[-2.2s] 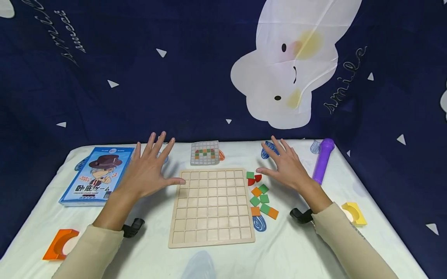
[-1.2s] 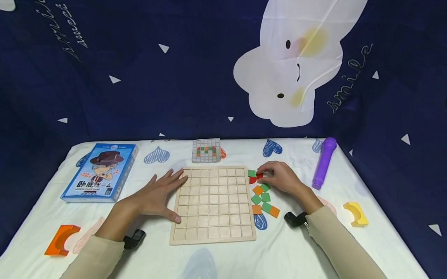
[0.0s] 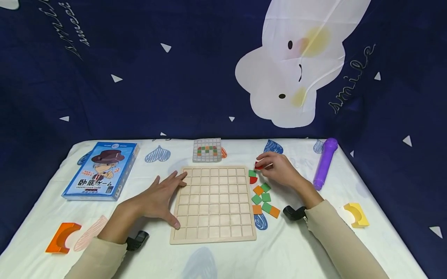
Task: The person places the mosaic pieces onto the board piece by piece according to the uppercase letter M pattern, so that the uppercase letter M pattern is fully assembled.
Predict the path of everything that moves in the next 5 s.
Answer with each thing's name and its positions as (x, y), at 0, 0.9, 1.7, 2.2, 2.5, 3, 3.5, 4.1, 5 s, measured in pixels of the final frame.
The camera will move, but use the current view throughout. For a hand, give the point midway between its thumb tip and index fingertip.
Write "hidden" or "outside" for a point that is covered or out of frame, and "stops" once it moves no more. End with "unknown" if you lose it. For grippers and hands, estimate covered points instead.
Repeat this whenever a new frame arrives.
red quarter-circle mosaic piece: (259, 166) (226, 175) (200, 189) (195, 191) stops
right hand: (254, 170) (218, 181) (194, 191) (190, 194) (189, 194) (190, 194) (190, 194) (197, 189) (242, 173)

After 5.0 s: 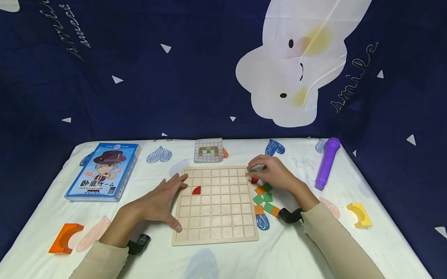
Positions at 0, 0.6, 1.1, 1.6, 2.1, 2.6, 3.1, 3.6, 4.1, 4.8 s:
green square mosaic piece: (254, 174) (254, 173) (254, 174) (255, 175) (255, 175) (255, 172) (238, 176) (218, 184) (208, 189) (206, 190)
right hand: (244, 173) (249, 175) (249, 178) (249, 178) (249, 178) (249, 173) (233, 177) (213, 186) (201, 193) (199, 195)

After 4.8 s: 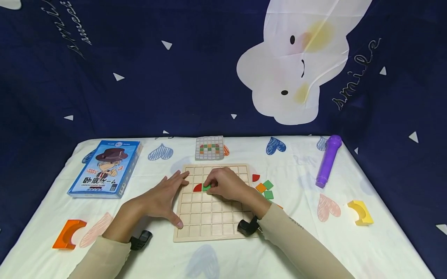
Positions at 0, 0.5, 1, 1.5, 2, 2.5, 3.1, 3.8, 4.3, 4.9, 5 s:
orange square mosaic piece: (261, 188) (261, 188) (261, 188) (261, 188) (261, 188) (260, 188) (260, 187) (258, 183) (244, 180) (229, 184) (226, 185)
right hand: (200, 192) (201, 193) (202, 192) (234, 179) (255, 186) (255, 190) (256, 193) (253, 187) (240, 184) (224, 188) (221, 188)

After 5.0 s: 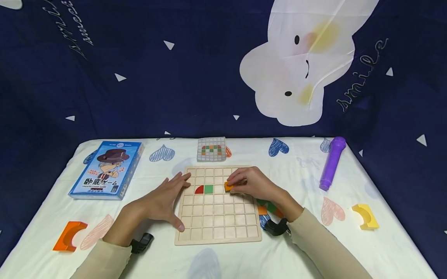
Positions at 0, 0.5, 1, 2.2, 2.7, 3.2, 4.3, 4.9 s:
orange square mosaic piece: (228, 187) (219, 189) stops
right hand: (224, 190) (213, 193) (213, 193) (219, 189) (243, 188) (257, 188) (265, 193) (265, 193)

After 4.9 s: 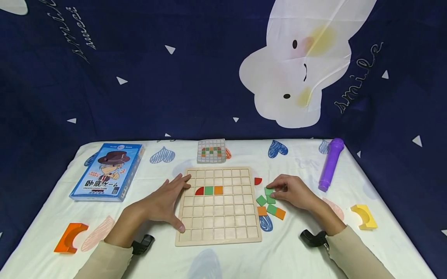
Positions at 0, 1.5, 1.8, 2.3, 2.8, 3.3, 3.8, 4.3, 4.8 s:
green square mosaic piece: (269, 191) (242, 188) (233, 189) (229, 190) stops
right hand: (265, 193) (237, 189) (229, 190) (223, 193) (222, 194) (222, 194) (222, 195) (232, 188) (249, 182)

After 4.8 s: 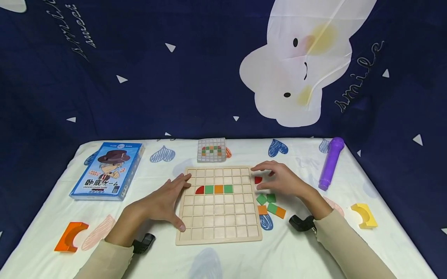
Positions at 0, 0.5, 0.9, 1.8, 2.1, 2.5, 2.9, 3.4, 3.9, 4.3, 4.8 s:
red quarter-circle mosaic piece: (258, 180) (258, 180) (258, 180) (261, 176) (259, 176) (255, 178) (246, 182) (239, 187) (237, 188) stops
right hand: (250, 181) (251, 182) (251, 183) (254, 180) (251, 180) (248, 183) (242, 186) (235, 191) (231, 192) stops

